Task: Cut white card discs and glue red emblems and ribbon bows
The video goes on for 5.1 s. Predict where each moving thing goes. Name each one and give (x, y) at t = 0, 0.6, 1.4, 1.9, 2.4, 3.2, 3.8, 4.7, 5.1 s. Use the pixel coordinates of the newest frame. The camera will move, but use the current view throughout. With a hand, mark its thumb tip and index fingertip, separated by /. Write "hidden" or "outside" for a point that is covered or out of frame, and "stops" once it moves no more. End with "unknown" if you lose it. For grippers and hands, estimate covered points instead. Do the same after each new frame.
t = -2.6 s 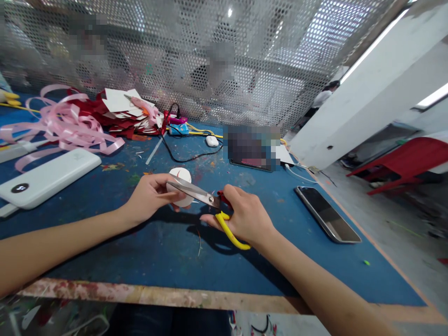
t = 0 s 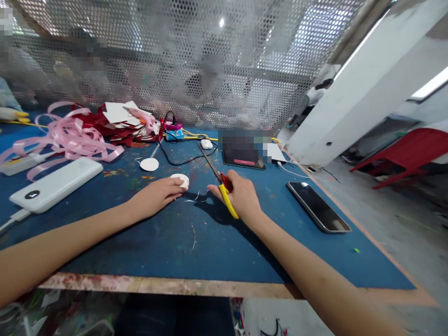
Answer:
scissors with red and yellow handles: (221, 182) (215, 183) (275, 179) (290, 185) (235, 187) (233, 183) stops
smaller white card disc with red and gold face: (149, 164) (149, 164) (149, 164) (149, 164) (149, 164) (178, 167) (173, 171) (178, 164) (190, 159)
larger white card disc with red back: (180, 182) (180, 182) (180, 182) (180, 182) (180, 182) (177, 172) (172, 176) (173, 172) (171, 172)
thin white card trimming: (194, 199) (190, 200) (255, 291) hidden hidden hidden hidden hidden hidden
left hand: (180, 193)/(187, 193) (187, 198)/(191, 185) (290, 298)/(273, 244) (284, 265)/(270, 226) (206, 224)/(208, 222) (171, 171)/(166, 173) (169, 164)/(171, 167) (170, 164)/(173, 164) (165, 165)/(166, 160)
right hand: (210, 182)/(225, 186) (207, 188)/(220, 188) (262, 181)/(281, 190) (277, 187)/(295, 197) (238, 194)/(240, 187) (185, 167)/(188, 167) (176, 172)/(181, 175) (183, 164)/(183, 170) (195, 159)/(194, 163)

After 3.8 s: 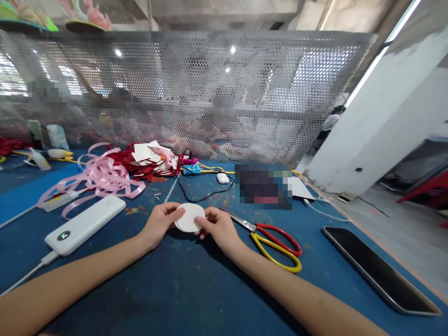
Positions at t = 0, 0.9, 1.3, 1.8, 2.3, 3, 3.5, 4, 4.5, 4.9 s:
smaller white card disc with red and gold face: (190, 217) (196, 209) (208, 203) (208, 200) (196, 212) (193, 227) (194, 226) (200, 217) (205, 221) (206, 229)
larger white card disc with red back: (188, 219) (189, 214) (186, 213) (188, 213) (191, 222) (191, 229) (193, 228) (197, 230) (183, 217) (182, 217)
left hand: (186, 209)/(187, 210) (187, 208)/(190, 206) (182, 208)/(182, 201) (184, 214)/(183, 213) (182, 219)/(185, 221) (183, 220)/(190, 219) (191, 233)/(195, 224) (186, 223)/(193, 217) (177, 205)/(177, 199) (195, 228)/(198, 221)
right hand: (194, 218)/(198, 219) (200, 209)/(200, 214) (212, 202)/(210, 205) (213, 203)/(215, 203) (204, 210)/(203, 210) (198, 222)/(199, 221) (199, 222)/(198, 219) (203, 210)/(205, 211) (207, 208)/(208, 210) (196, 196)/(195, 194)

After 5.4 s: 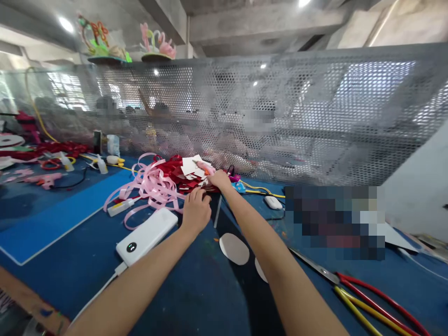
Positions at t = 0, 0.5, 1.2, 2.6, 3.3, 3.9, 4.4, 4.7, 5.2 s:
pink hot glue gun: (207, 169) (211, 158) (216, 170) (255, 214) stops
magenta power socket adapter: (234, 178) (234, 178) (234, 178) (227, 175) (227, 158) (219, 169) (220, 166) (220, 170) (226, 172)
pile of white and red card pieces: (193, 170) (193, 170) (200, 174) (202, 175) (206, 176) (205, 175) (214, 179) (215, 180) (218, 180)
left hand: (208, 203)/(210, 199) (206, 205)/(208, 198) (207, 187)/(198, 179) (211, 188)/(200, 178) (217, 184)/(209, 174) (207, 175)/(197, 169) (213, 177)/(205, 175) (211, 176)/(204, 173) (212, 169)/(206, 167)
right hand: (206, 173)/(210, 171) (215, 167)/(218, 162) (215, 174)/(219, 172) (229, 174)/(230, 171) (228, 161)/(229, 159) (222, 174)/(223, 167) (223, 173)/(224, 164) (223, 177)/(225, 168) (238, 177)/(239, 173)

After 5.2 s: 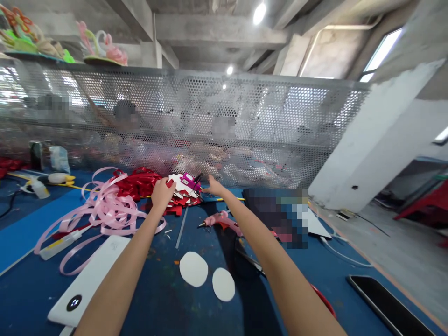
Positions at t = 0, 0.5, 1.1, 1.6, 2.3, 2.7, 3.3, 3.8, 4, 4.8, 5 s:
scissors with red and yellow handles: (282, 279) (282, 279) (282, 279) (282, 279) (281, 288) (289, 307) (282, 308) stops
smaller white card disc with red and gold face: (223, 284) (223, 284) (223, 284) (223, 284) (223, 284) (223, 284) (223, 284) (223, 284) (223, 284) (223, 284) (197, 264)
larger white card disc with red back: (193, 269) (193, 269) (193, 269) (193, 269) (193, 269) (192, 272) (193, 258) (215, 296) outside outside outside
pink hot glue gun: (218, 220) (218, 220) (218, 220) (218, 220) (218, 220) (218, 220) (218, 220) (218, 220) (218, 220) (236, 205) (263, 229)
left hand: (174, 182)/(169, 179) (180, 186)/(175, 180) (181, 204)/(178, 188) unknown
right hand: (202, 186)/(203, 181) (221, 207)/(218, 198) (193, 183)/(194, 178) (190, 183)/(192, 177) (286, 290)/(278, 272) (267, 290)/(261, 281) (262, 290)/(255, 279) (262, 292)/(257, 282) (256, 272)/(251, 260) (237, 228)/(248, 221) (259, 257)/(280, 262)

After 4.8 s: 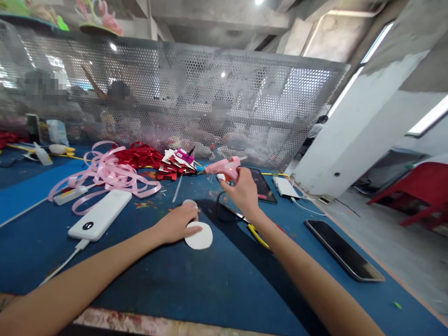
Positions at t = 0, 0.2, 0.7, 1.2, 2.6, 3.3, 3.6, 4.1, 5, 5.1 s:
smaller white card disc with red and gold face: (190, 205) (190, 208) (189, 206) (188, 204) (204, 227) (203, 225) (204, 227) (206, 225) (201, 221) (201, 222)
pink hot glue gun: (224, 167) (244, 182) (249, 195) (242, 200) (233, 208) (233, 208) (231, 209) stops
left hand: (201, 228)/(199, 226) (197, 214)/(195, 219) (196, 212)/(194, 213) (188, 207)/(190, 205) (199, 223)/(202, 220) (199, 223)/(197, 221) (197, 225)/(198, 222) (196, 226)/(199, 222) (198, 220)/(197, 218) (199, 220)/(197, 219)
right hand: (222, 178)/(232, 174) (237, 193)/(252, 196) (243, 208)/(260, 211) (238, 211)/(250, 207) (239, 213)/(243, 211) (243, 215)/(242, 210) (243, 215)/(240, 211) (238, 216)/(240, 208) stops

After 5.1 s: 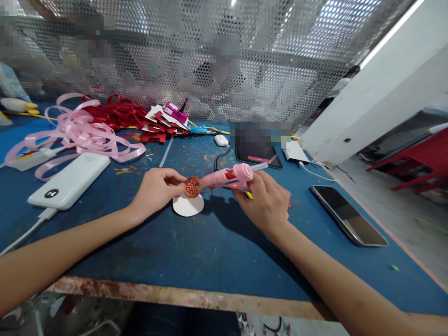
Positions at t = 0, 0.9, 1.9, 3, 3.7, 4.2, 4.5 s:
smaller white card disc with red and gold face: (193, 188) (186, 173) (196, 178) (197, 176) (196, 174) (191, 169) (190, 170)
pink hot glue gun: (230, 175) (227, 191) (230, 202) (227, 206) (227, 206) (230, 202) (230, 198)
left hand: (189, 185)/(188, 185) (178, 175)/(180, 176) (187, 180)/(182, 179) (188, 180)/(183, 178) (188, 178)/(182, 177) (183, 171)/(178, 171) (182, 173)/(178, 172)
right hand: (236, 182)/(240, 175) (230, 191)/(224, 187) (244, 187)/(243, 197) (233, 190)/(237, 198) (232, 189)/(239, 201) (237, 187)/(242, 199) (236, 186)/(238, 193)

